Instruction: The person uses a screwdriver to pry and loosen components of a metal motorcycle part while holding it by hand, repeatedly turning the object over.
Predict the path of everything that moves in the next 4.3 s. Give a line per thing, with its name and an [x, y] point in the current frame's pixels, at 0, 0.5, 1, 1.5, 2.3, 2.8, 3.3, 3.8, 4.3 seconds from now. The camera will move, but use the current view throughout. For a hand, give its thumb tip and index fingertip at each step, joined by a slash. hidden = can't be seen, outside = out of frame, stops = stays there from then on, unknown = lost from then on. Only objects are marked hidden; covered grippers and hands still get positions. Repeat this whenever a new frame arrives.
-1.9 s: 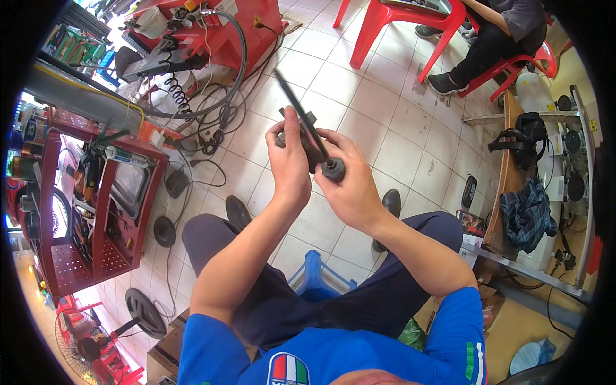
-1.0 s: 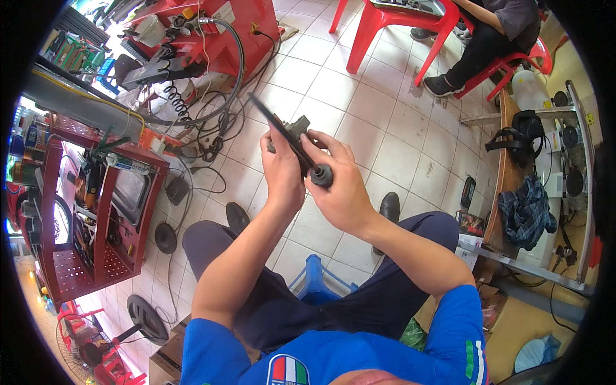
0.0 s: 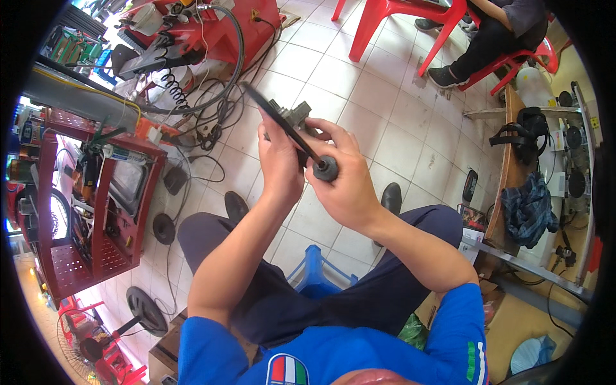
red and black handled screwdriver: [310, 151] [319, 139] [317, 150] [355, 121] [355, 128] [348, 124] [360, 117] [359, 131] [342, 134]
left hand: [257, 108]/[299, 115] [244, 107]/[291, 110] [249, 108]/[293, 114] [233, 106]/[292, 109] stops
right hand: [309, 171]/[303, 129] [307, 166]/[302, 126] [311, 170]/[301, 130] [333, 141]/[326, 109] [329, 146]/[323, 120] [329, 143]/[320, 121] [337, 137]/[325, 117] [331, 149]/[317, 121] [320, 150]/[313, 119]

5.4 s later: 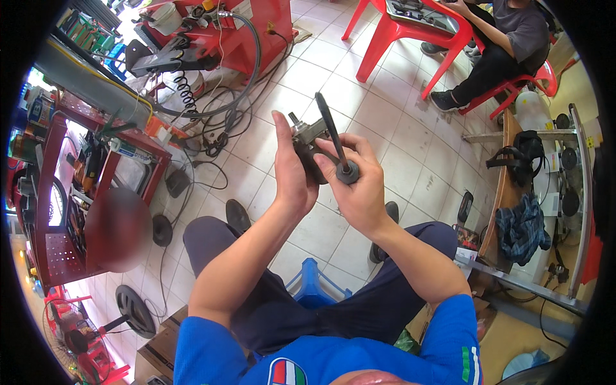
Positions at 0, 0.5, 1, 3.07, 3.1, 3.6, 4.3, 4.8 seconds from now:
metal starter motor: [310, 149] [314, 150] [321, 137] [284, 132] [283, 132] [286, 138] [266, 137] [261, 138]
red and black handled screwdriver: [341, 154] [358, 145] [368, 130] [331, 180] [330, 180] [319, 194] [299, 190] [296, 189]
left hand: [265, 118]/[322, 127] [271, 117]/[317, 125] [261, 110]/[303, 117] [238, 99]/[282, 107] [238, 99]/[281, 107] [265, 102]/[280, 116] [242, 106]/[259, 110] [237, 110]/[254, 114]
right hand: [320, 160]/[321, 143] [323, 153]/[330, 135] [325, 149]/[338, 124] [327, 203]/[331, 204] [327, 204]/[331, 205] [319, 235]/[312, 228] [306, 228]/[313, 216] [301, 235]/[303, 218]

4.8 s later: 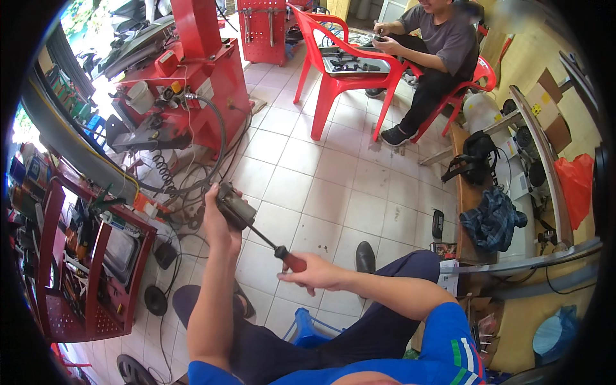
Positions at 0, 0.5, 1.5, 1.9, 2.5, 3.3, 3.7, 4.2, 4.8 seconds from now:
metal starter motor: [236, 207] [239, 208] [238, 203] [238, 203] [237, 203] [245, 204] [249, 206] [246, 207] [284, 232]
red and black handled screwdriver: [271, 244] [268, 253] [280, 245] [282, 244] [284, 240] [285, 249] [285, 252] [322, 224] [312, 213]
left hand: [214, 185]/[227, 187] [216, 186]/[231, 187] [213, 183]/[231, 182] [214, 182]/[231, 181] [214, 184]/[231, 182] [224, 183]/[241, 183] [228, 184]/[246, 185] [220, 181]/[247, 186] [265, 196]/[290, 211]
right hand: [283, 281]/[282, 269] [283, 294]/[282, 276] [296, 286]/[293, 268] [298, 284]/[298, 267] [296, 272]/[295, 259] [293, 283]/[297, 274] [290, 284]/[294, 276] [300, 241]/[299, 242] [302, 208]/[283, 206]

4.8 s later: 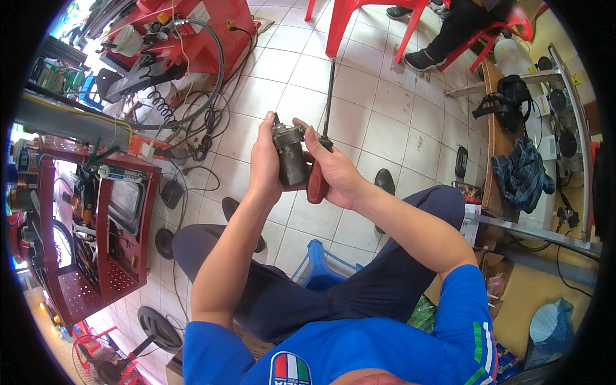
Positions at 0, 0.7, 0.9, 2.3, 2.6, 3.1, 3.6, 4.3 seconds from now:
metal starter motor: [291, 156] [302, 138] [307, 135] [309, 129] [310, 129] [310, 130] [310, 129] [320, 123]
red and black handled screwdriver: [325, 133] [338, 116] [341, 114] [345, 112] [345, 112] [345, 112] [347, 111] [353, 100]
left hand: [266, 113]/[299, 131] [289, 128]/[269, 110] [303, 137]/[298, 123] [306, 132]/[298, 123] [305, 133]/[297, 123] [307, 134]/[298, 122] [304, 131]/[290, 115] [291, 128]/[289, 116]
right hand: [313, 126]/[290, 125] [336, 106]/[299, 112] [336, 105]/[305, 112] [338, 103]/[307, 111] [338, 103]/[307, 111] [339, 104]/[307, 112] [342, 103]/[306, 110] [364, 90]/[307, 101]

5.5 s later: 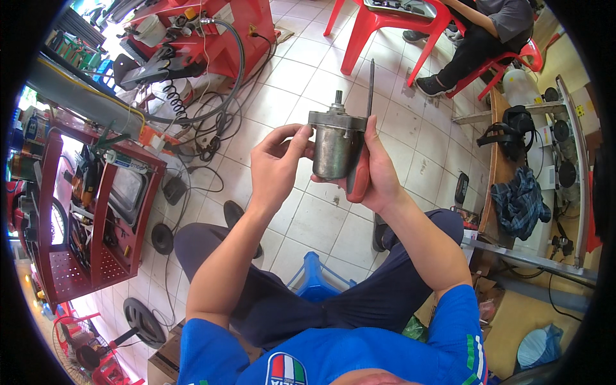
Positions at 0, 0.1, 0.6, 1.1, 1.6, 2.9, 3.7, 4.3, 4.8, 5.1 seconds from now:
metal starter motor: [336, 142] [336, 142] [330, 144] [319, 161] [290, 146] [245, 139] [244, 134] [241, 123] [222, 135] [232, 131]
red and black handled screwdriver: [369, 119] [369, 119] [364, 120] [344, 136] [343, 125] [317, 177] [319, 184] [310, 161] [307, 160] [304, 167]
left hand: [306, 131]/[309, 129] [303, 128]/[307, 127] [292, 120]/[291, 117] [322, 137]/[304, 123] [267, 119]/[290, 124] [219, 119]/[233, 112] [215, 110]/[238, 102] [212, 102]/[235, 93] [194, 114]/[217, 106] [203, 109]/[226, 100]
right hand: [378, 114]/[322, 119] [377, 115]/[323, 120] [372, 114]/[321, 120] [336, 128]/[317, 141] [331, 125]/[314, 126] [328, 207]/[326, 195] [331, 213]/[328, 193] [319, 195]/[323, 175] stops

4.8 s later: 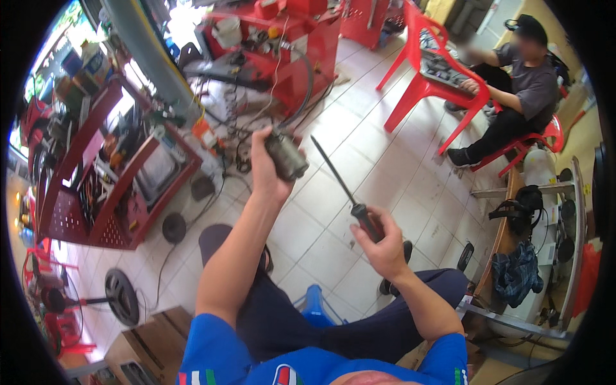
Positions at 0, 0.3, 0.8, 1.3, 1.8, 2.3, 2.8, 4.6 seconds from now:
metal starter motor: [286, 155] [296, 155] [307, 154] [311, 156] [308, 155] [308, 155] [307, 155] [313, 170]
red and black handled screwdriver: [351, 198] [347, 203] [351, 204] [351, 204] [352, 204] [355, 202] [346, 205] [344, 212]
left hand: [268, 128]/[288, 128] [279, 127]/[297, 126] [290, 126]/[308, 126] [294, 127]/[311, 127] [294, 128]/[304, 126] [294, 128]/[299, 125] [294, 127]/[299, 122] [310, 143]/[295, 135]
right hand: [356, 227]/[364, 213] [354, 230]/[366, 214] [356, 229]/[367, 215] [357, 230]/[368, 215] [358, 230]/[367, 217] [360, 229]/[370, 215] [350, 242]/[355, 222] [379, 243]/[366, 228]

